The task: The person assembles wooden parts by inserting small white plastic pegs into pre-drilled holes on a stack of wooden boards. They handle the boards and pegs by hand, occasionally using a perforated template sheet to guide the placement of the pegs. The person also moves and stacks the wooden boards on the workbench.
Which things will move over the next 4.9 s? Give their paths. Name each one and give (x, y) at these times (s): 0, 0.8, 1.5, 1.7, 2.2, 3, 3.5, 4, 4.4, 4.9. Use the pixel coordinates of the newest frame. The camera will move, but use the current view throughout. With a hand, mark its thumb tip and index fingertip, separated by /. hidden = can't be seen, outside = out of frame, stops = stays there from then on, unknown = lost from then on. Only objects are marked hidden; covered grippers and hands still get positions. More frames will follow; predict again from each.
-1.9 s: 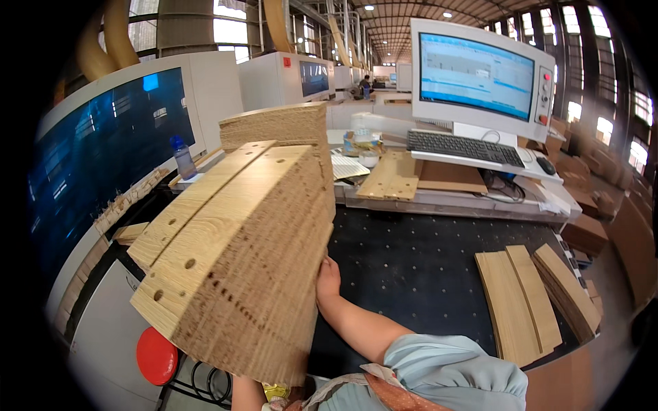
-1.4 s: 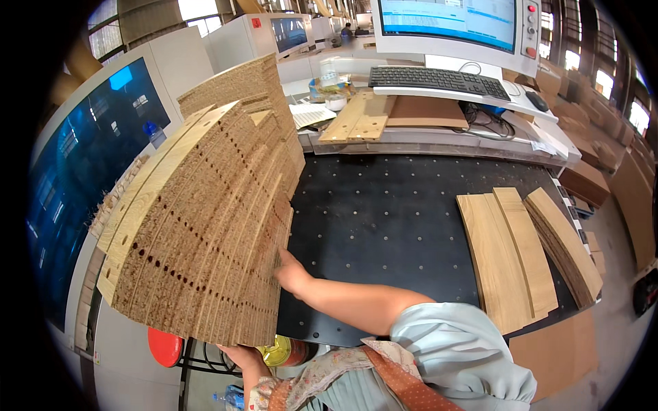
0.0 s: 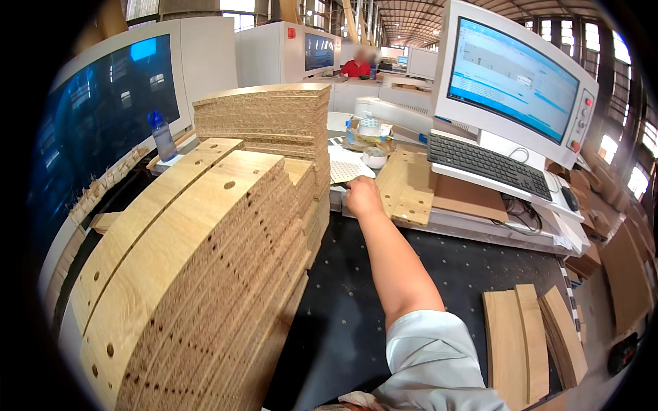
white dotted sticker sheet with yellow backing: (347, 172) (349, 169) (391, 157) (388, 174) (348, 382) (332, 407) outside outside (322, 404) (339, 399)
left hand: (204, 392)/(208, 387) (212, 383)/(217, 381) (224, 410)/(230, 404) outside (317, 376)/(334, 359) outside/(316, 395) outside/(313, 405) outside outside outside
right hand: (351, 189)/(349, 189) (347, 182)/(346, 183) (421, 167)/(419, 173) (426, 183)/(424, 190) outside (368, 388)/(364, 384) (359, 387)/(356, 386) (360, 395)/(357, 394) (347, 351)/(348, 357) (366, 332)/(372, 340)

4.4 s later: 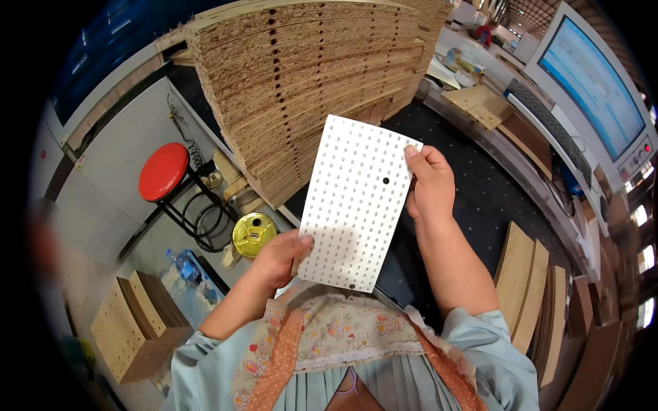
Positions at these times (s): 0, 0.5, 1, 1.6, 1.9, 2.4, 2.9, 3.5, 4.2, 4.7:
white dotted sticker sheet with yellow backing: (355, 203) (371, 209) (322, 265) (158, 248) (148, 227) (201, 214) (185, 183) (213, 160) (221, 147) (214, 147)
left hand: (308, 239)/(325, 234) (322, 259)/(332, 242) (280, 296)/(282, 276) (149, 277)/(148, 270) (151, 258)/(151, 251) (209, 238)/(211, 223) (176, 180)/(179, 170) (142, 196)/(141, 201) (163, 197)/(159, 185) (166, 205)/(165, 195)
right hand: (409, 148)/(407, 156) (424, 155)/(426, 164) (414, 195)/(425, 211) (308, 286)/(299, 279) (223, 259)/(222, 260) (207, 215)/(208, 214) (206, 180)/(207, 177) (231, 154)/(229, 144) (233, 145)/(231, 140) (227, 147)/(226, 142)

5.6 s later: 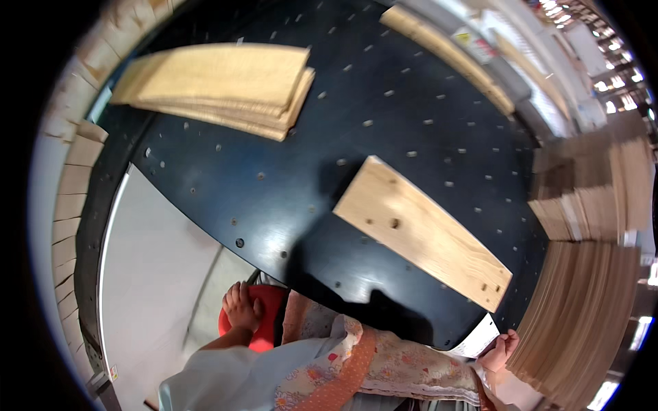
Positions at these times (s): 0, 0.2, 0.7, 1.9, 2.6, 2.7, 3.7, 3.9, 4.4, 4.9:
white dotted sticker sheet with yellow backing: (477, 340) (481, 351) (473, 342) (449, 346) (459, 333) (460, 332) (445, 327) (445, 328) (446, 327) (439, 345)
red round stool: (257, 319) (240, 325) hidden hidden hidden hidden hidden hidden hidden hidden
small bundle of drilled wooden boards: (449, 57) (449, 57) (449, 57) (449, 57) (449, 57) (449, 57) (449, 57) (449, 57) (449, 57) (432, 65)
left hand: (257, 299)/(243, 281) (256, 308)/(246, 287) (242, 303)/(243, 289) (252, 278)/(252, 268) (224, 237)/(230, 234) (225, 235)/(232, 232) (287, 232)/(302, 203) (287, 233)/(304, 206) (340, 183)/(361, 136) (378, 15)/(364, 9)
right hand: (501, 338)/(509, 330) (505, 345)/(511, 339) (502, 332)/(502, 332) (478, 333)/(482, 336) (499, 329)/(490, 340) (500, 330)/(490, 341) (481, 324)/(471, 334) (482, 326)/(472, 337) (482, 323)/(473, 338) (477, 336)/(468, 352)

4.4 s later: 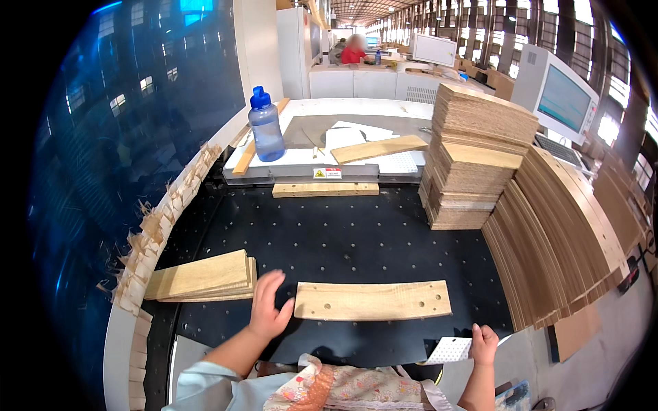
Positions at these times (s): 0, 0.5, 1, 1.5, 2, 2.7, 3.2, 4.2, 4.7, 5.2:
white dotted sticker sheet with yellow backing: (449, 350) (457, 365) (451, 370) (445, 359) (445, 346) (455, 353) (458, 358) (467, 340) (463, 346) (463, 343)
small bundle of drilled wooden boards: (325, 190) (328, 200) (333, 205) (334, 203) (368, 268) stops
small bundle of plain wooden boards: (198, 275) (198, 275) (198, 275) (198, 275) (198, 275) (217, 264) (257, 208) (253, 191) stops
left hand: (290, 301)/(282, 278) (277, 192)/(268, 192) (311, 214)/(301, 189) (334, 218)/(327, 193) (324, 259)/(322, 230) (205, 291)/(218, 248) (259, 224)/(278, 199) (258, 187)/(252, 193) (259, 191)/(245, 197) (261, 192)/(248, 198)
right hand: (475, 327)/(478, 341) (484, 337)/(486, 352) (483, 343)/(483, 356) (478, 334)/(475, 348) (477, 322)/(477, 335) (483, 326)/(485, 341) (486, 328)/(487, 339) (484, 325)/(484, 336) stops

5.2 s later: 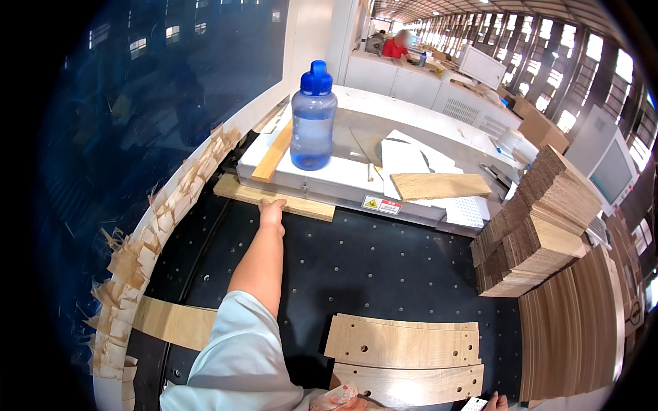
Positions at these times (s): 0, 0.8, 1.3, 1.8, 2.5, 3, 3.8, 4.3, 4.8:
white dotted sticker sheet with yellow backing: (474, 405) outside (456, 405) outside outside outside (500, 383) (469, 408) (515, 385)
small bundle of plain wooden boards: (273, 199) (280, 200) (300, 279) stops
left hand: (284, 199)/(263, 199) (282, 200)/(275, 201) (418, 293)/(424, 279) outside/(501, 406) outside/(518, 404) outside (499, 403)/(503, 394) (486, 379)/(491, 374) (493, 378)/(499, 341)
right hand: (496, 391)/(494, 396) (490, 396)/(488, 405) (490, 387)/(485, 394) outside outside outside outside outside outside

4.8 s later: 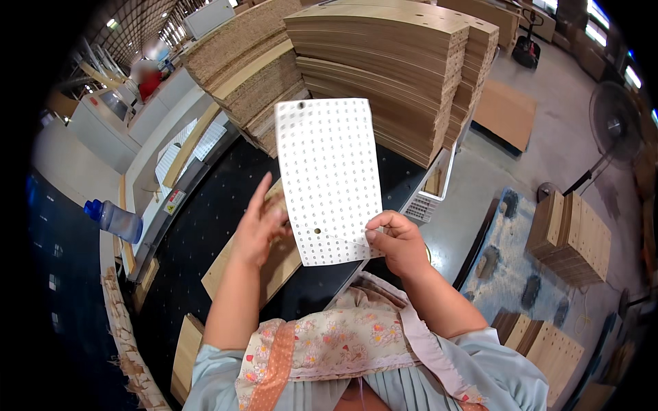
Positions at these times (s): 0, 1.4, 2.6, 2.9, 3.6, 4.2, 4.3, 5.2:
white dotted sticker sheet with yellow backing: (329, 182) (316, 237) (317, 244) (306, 256) (308, 276) (309, 280) (309, 281) (331, 268)
left hand: (279, 207)/(267, 178) (301, 265)/(301, 258) (288, 266)/(279, 265) (293, 275)/(282, 275) (312, 271)/(311, 260) (311, 273)/(312, 262) (315, 277)/(315, 267) (302, 265)/(301, 261)
right hand: (368, 234)/(370, 226) (351, 256)/(348, 244) (355, 250)/(353, 241) (348, 263)/(350, 252) (324, 269)/(332, 267) (325, 274)/(341, 273) (324, 275)/(340, 274) (358, 248)/(351, 236)

